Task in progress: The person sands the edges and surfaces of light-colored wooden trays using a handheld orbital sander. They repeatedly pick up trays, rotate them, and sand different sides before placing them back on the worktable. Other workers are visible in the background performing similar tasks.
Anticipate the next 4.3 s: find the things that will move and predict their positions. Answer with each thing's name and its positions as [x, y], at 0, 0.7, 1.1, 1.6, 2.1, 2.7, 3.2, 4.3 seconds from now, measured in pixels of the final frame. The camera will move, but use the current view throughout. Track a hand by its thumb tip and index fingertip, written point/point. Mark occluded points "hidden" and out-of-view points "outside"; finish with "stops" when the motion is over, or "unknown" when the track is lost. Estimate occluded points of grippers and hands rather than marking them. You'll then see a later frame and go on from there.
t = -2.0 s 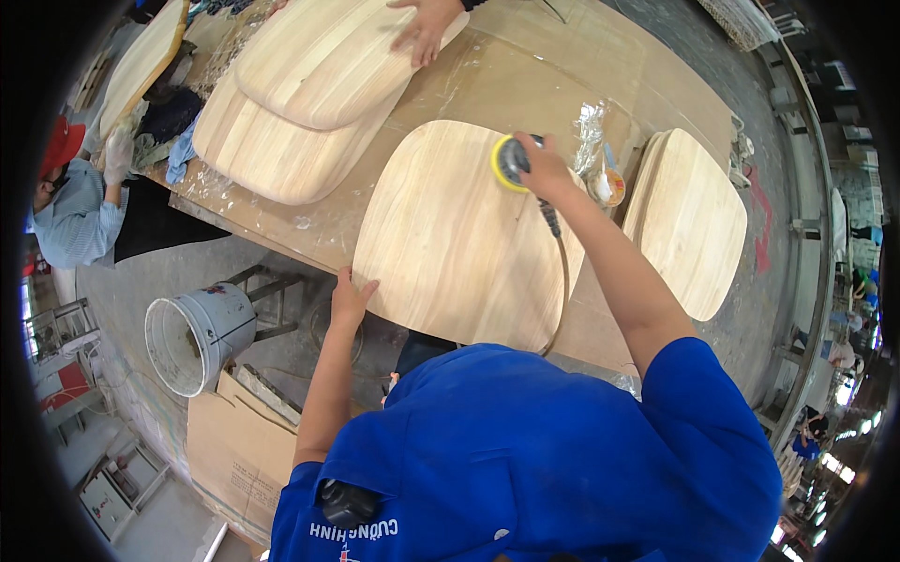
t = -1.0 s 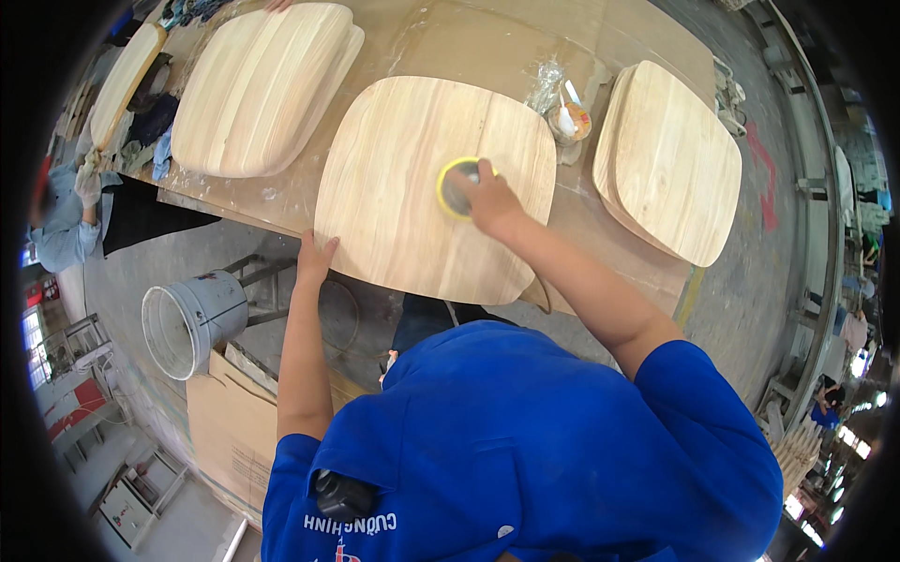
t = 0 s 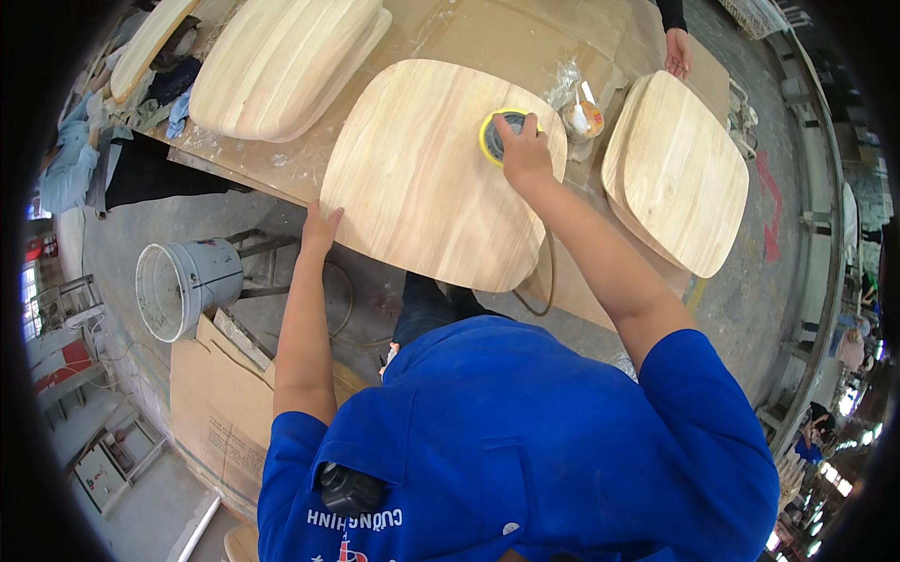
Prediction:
orbital sander with yellow pad: [503, 136] [482, 167] [462, 261] [550, 187] [462, 223] [465, 187] [595, 266] [601, 242]
left hand: [339, 209]/[318, 200] [340, 208]/[318, 198] [338, 210]/[316, 201] [336, 211]/[314, 200] [369, 220]/[340, 198] [389, 226]/[371, 196] [342, 200]/[315, 191] [331, 181]/[338, 192]
right hand: [515, 150]/[497, 118] [495, 177]/[474, 149] [469, 282]/[438, 272] [551, 206]/[540, 169] [469, 246]/[453, 201] [466, 214]/[465, 163] [577, 283]/[588, 249] [530, 228]/[550, 232]

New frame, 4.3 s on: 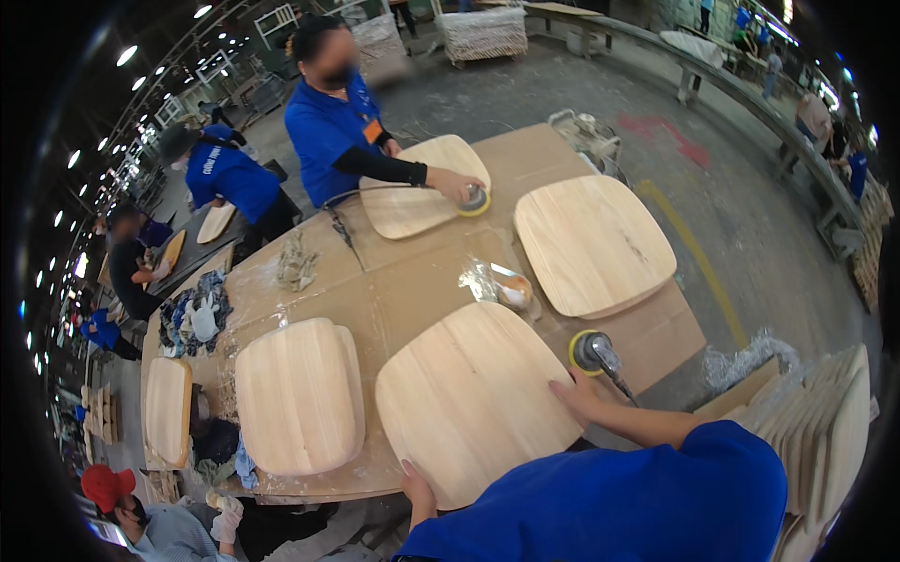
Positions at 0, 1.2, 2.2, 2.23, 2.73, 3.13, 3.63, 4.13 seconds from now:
light rounded wooden tray: [475, 400] [594, 239] hidden hidden hidden [591, 237] stops
light rounded wooden tray: hidden outside outside outside outside outside outside [462, 388]
left hand: [406, 461]/[415, 464] [542, 264]/[541, 266] outside outside outside outside outside [455, 416]/[424, 399]
right hand: [551, 386]/[566, 372] [646, 212]/[652, 202] outside outside outside outside [502, 515]/[504, 519] [523, 293]/[501, 315]

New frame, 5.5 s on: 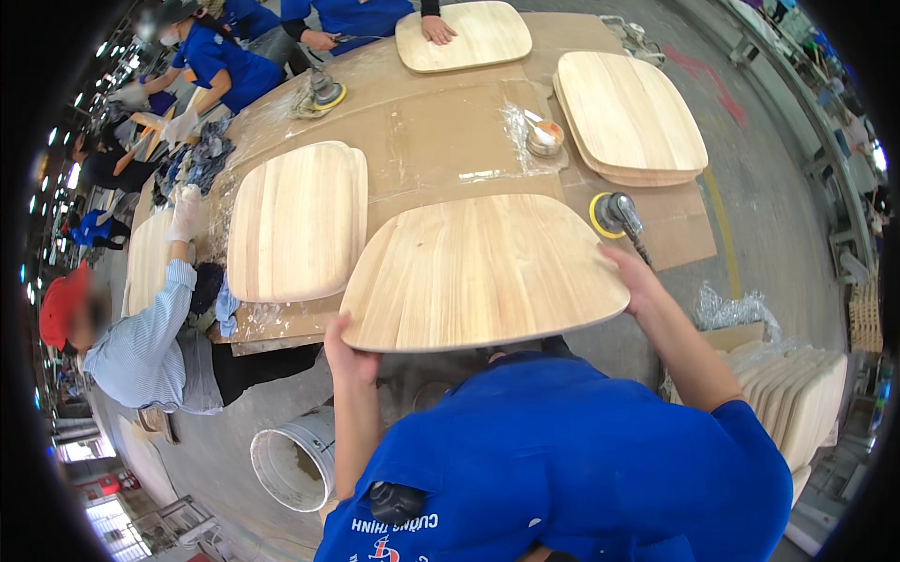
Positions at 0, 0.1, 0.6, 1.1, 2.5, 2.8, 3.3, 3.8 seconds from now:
orbital sander with yellow pad: [613, 214] [613, 214] [613, 214] [608, 215] [519, 227] [504, 200] [503, 215] [501, 245]
light rounded wooden tray: [481, 273] [481, 274] [475, 230] [473, 233] [477, 244] [477, 250] [470, 236] [470, 236]
left hand: [341, 310]/[360, 290] [355, 330]/[366, 310] [415, 314]/[402, 309] [423, 321]/[391, 311] [436, 328]/[403, 324] [443, 334]/[411, 329] [482, 435]/[488, 432] [479, 420]/[476, 418]
right hand: [600, 239]/[584, 244] [586, 258]/[579, 252] [564, 260]/[575, 233] [611, 225]/[615, 193] [534, 229]/[507, 210] [515, 205]/[495, 178] [518, 221]/[497, 196] [520, 253]/[495, 229]

